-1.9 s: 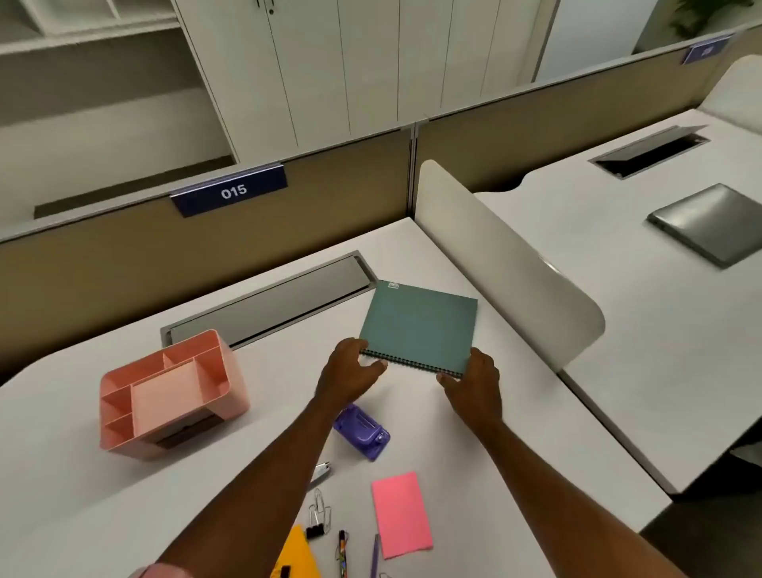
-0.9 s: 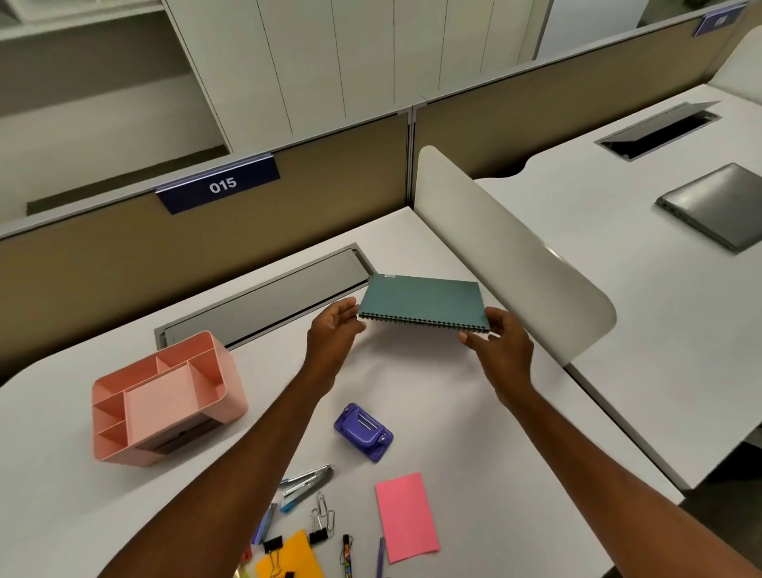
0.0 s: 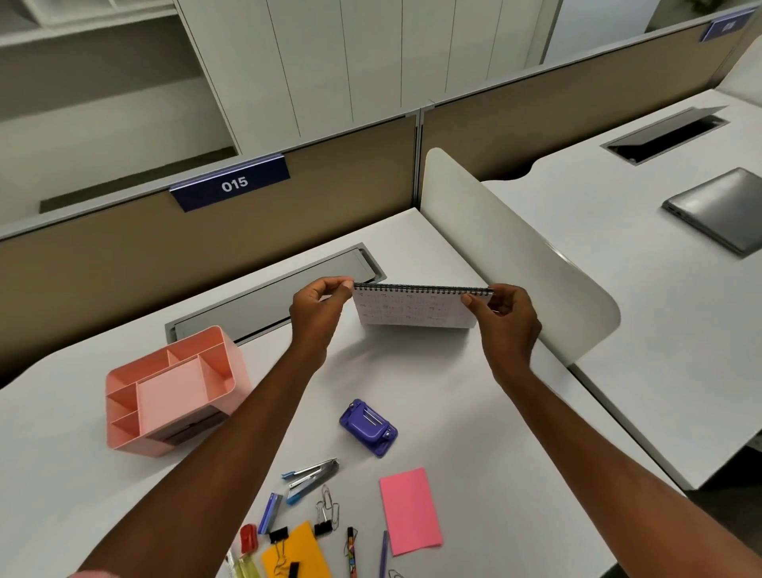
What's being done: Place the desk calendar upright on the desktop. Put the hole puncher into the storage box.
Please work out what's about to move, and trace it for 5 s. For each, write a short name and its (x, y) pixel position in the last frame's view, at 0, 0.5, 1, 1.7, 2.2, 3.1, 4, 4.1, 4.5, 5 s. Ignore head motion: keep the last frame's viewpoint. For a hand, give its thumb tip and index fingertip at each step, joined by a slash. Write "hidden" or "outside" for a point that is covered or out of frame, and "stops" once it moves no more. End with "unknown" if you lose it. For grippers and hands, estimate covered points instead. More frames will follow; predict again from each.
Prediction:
purple hole puncher: (368, 427) (368, 427) (368, 427) (368, 427) (368, 427) (368, 427) (366, 426) (366, 425) (336, 429) (227, 392)
left hand: (347, 281)/(349, 283) (345, 264)/(350, 274) (350, 292)/(358, 308) (350, 296)/(361, 305) (351, 298)/(360, 308) (345, 391)/(332, 378) (358, 426)/(347, 422) (358, 426)/(349, 426) (326, 429)/(319, 422) (201, 400)/(222, 393)
right hand: (466, 296)/(490, 289) (471, 292)/(487, 292) (467, 318)/(462, 337) (448, 332)/(452, 322) (438, 348)/(449, 328) (436, 392)/(461, 376) (372, 457)/(377, 429) (372, 459)/(377, 430) (342, 446)/(340, 429) (226, 413)/(230, 366)

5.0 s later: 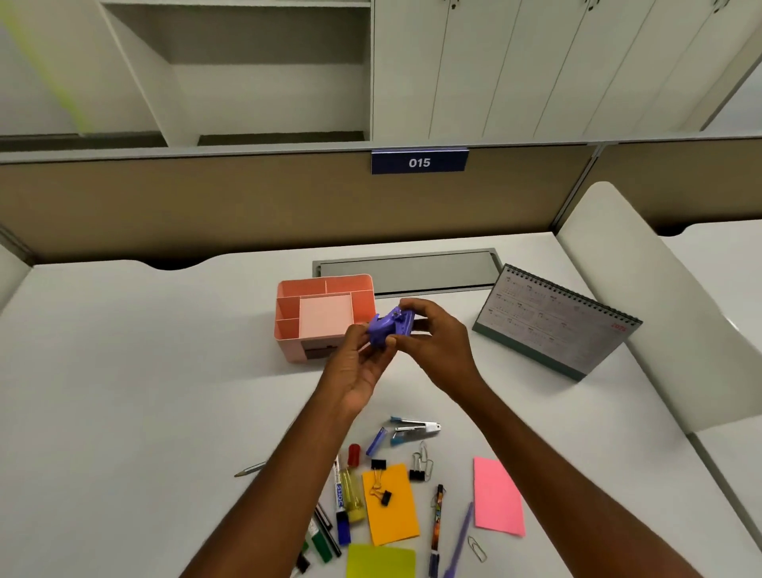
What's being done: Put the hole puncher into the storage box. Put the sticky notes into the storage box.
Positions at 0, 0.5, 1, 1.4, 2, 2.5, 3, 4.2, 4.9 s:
purple hole puncher: (391, 327) (363, 297) (364, 306) (362, 317) stops
pink sticky notes: (498, 496) (498, 496) (498, 496) (498, 496) (498, 496) (498, 496) (498, 496) (489, 493) (390, 354)
left hand: (374, 325)/(379, 327) (353, 344)/(337, 307) (357, 365)/(340, 321) (358, 364)/(342, 319) (355, 362)/(340, 321) (391, 422)/(390, 387) (434, 493)/(441, 459) (432, 475)/(435, 444) (375, 354)/(372, 338)
right hand: (391, 342)/(403, 306) (361, 313)/(361, 280) (368, 319)/(358, 296) (367, 336)/(361, 315) (371, 348)/(358, 302) (393, 419)/(389, 377) (497, 530)/(496, 447) (496, 494)/(497, 465) (404, 342)/(398, 335)

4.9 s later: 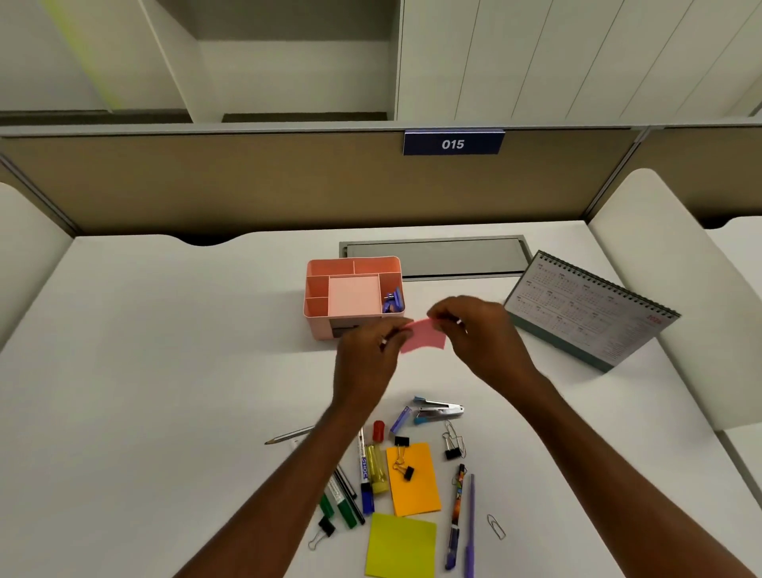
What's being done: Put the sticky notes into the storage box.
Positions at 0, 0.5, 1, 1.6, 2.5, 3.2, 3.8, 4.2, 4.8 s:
pink sticky notes: (421, 335) (377, 252) (379, 262) (375, 262) (376, 268) stops
orange sticky notes: (413, 479) (413, 479) (413, 479) (413, 479) (413, 479) (413, 479) (411, 478) (411, 481) (413, 457)
left hand: (407, 334)/(404, 318) (360, 244)/(358, 238) (364, 257)/(363, 251) (364, 263)/(364, 261) (392, 298)/(391, 284) (408, 488)/(416, 463) (405, 483)/(407, 456) (385, 483)/(401, 448) (396, 420)/(413, 415)
right hand: (437, 323)/(431, 316) (399, 242)/(392, 239) (393, 257)/(392, 260) (386, 268)/(388, 267) (402, 305)/(395, 293) (415, 513)/(410, 464) (424, 500)/(421, 484) (422, 481)/(425, 480) (419, 434)/(409, 399)

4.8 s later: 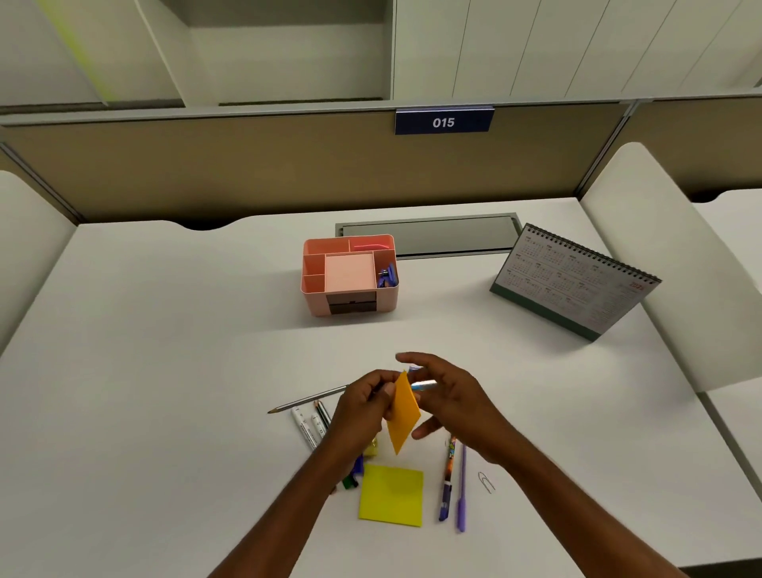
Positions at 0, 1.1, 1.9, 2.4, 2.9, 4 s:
orange sticky notes: (404, 411) (367, 217) (370, 239) stops
yellow-green sticky notes: (392, 495) (392, 495) (392, 495) (392, 495) (392, 495) (408, 500)
left hand: (390, 383)/(405, 378) (348, 209)/(349, 205) (358, 237)/(356, 238) (360, 238)/(357, 237) (365, 248)/(363, 243) (408, 523)/(404, 443)
right hand: (410, 393)/(400, 361) (387, 206)/(380, 203) (381, 237)/(381, 236) (379, 242)/(380, 235) (388, 248)/(383, 244) (410, 469)/(394, 434)

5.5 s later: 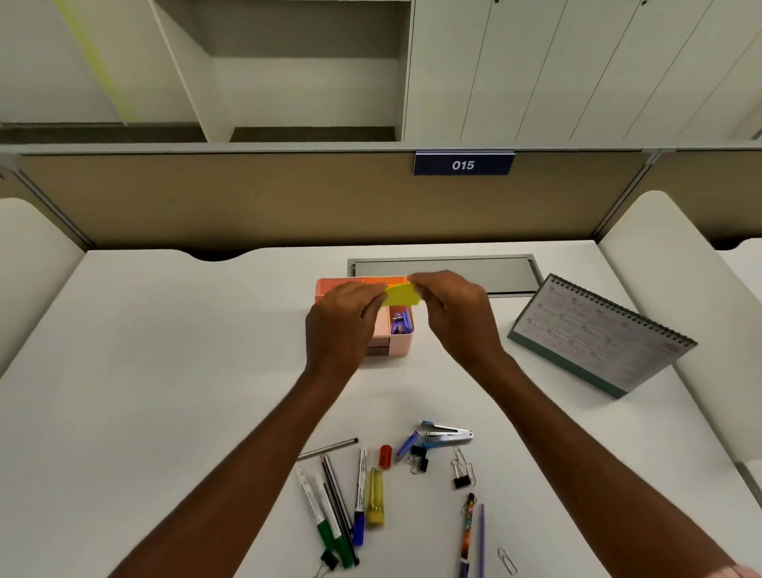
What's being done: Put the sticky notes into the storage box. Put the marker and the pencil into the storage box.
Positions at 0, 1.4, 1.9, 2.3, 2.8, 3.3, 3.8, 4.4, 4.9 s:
yellow-green sticky notes: (401, 294) (384, 282) stops
green-capped white marker: (314, 507) (314, 507) (314, 507) (314, 507) (314, 507) (314, 507) (305, 509) (300, 516) (284, 419)
green-capped white marker: (335, 522) (335, 522) (335, 522) (335, 522) (335, 522) (335, 522) (335, 522) (331, 525) (332, 496)
left hand: (380, 295)/(378, 286) (374, 287)/(373, 280) (371, 278)/(368, 266) (378, 313)/(379, 298) (385, 437)/(385, 414) (361, 515)/(351, 487) (328, 534)/(327, 517) (301, 534)/(294, 512) (277, 419)/(268, 405)
right hand: (423, 287)/(417, 278) (390, 294)/(399, 285) (391, 296)/(393, 278) (391, 328)/(385, 307) (394, 449)/(390, 422) (387, 524)/(383, 486) (351, 574)/(346, 536) outside/(344, 548) (347, 562)/(356, 536)

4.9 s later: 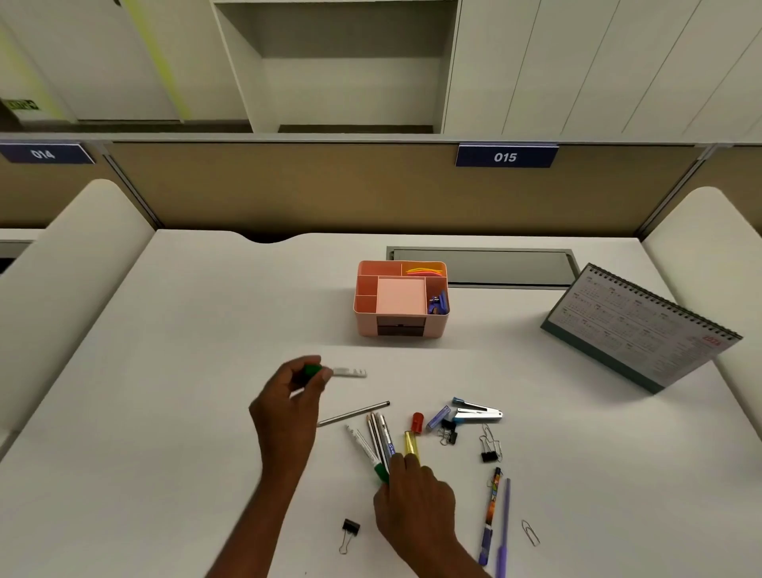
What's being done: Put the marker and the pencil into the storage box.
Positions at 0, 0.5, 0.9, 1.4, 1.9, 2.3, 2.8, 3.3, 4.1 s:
green-capped white marker: (335, 372) (348, 274) (358, 273) stops
green-capped white marker: (368, 454) (387, 458) (392, 459) (410, 337) (377, 262) (371, 278) (369, 281) (359, 287) (359, 287)
left hand: (326, 374)/(319, 361) (345, 266)/(338, 257) (360, 267)/(354, 257) (357, 270)/(355, 260) (356, 271)/(345, 257) (376, 347)/(368, 338) (423, 439)/(394, 433) (416, 467)/(384, 468) (393, 455)/(382, 456)
right hand: (379, 514)/(388, 492) (394, 455)/(400, 452) (395, 452)/(387, 435) (419, 331)/(413, 318) (387, 240)/(387, 234) (378, 259)/(376, 260) (373, 263)/(375, 268) (373, 276)/(375, 260) (396, 300)/(395, 290)

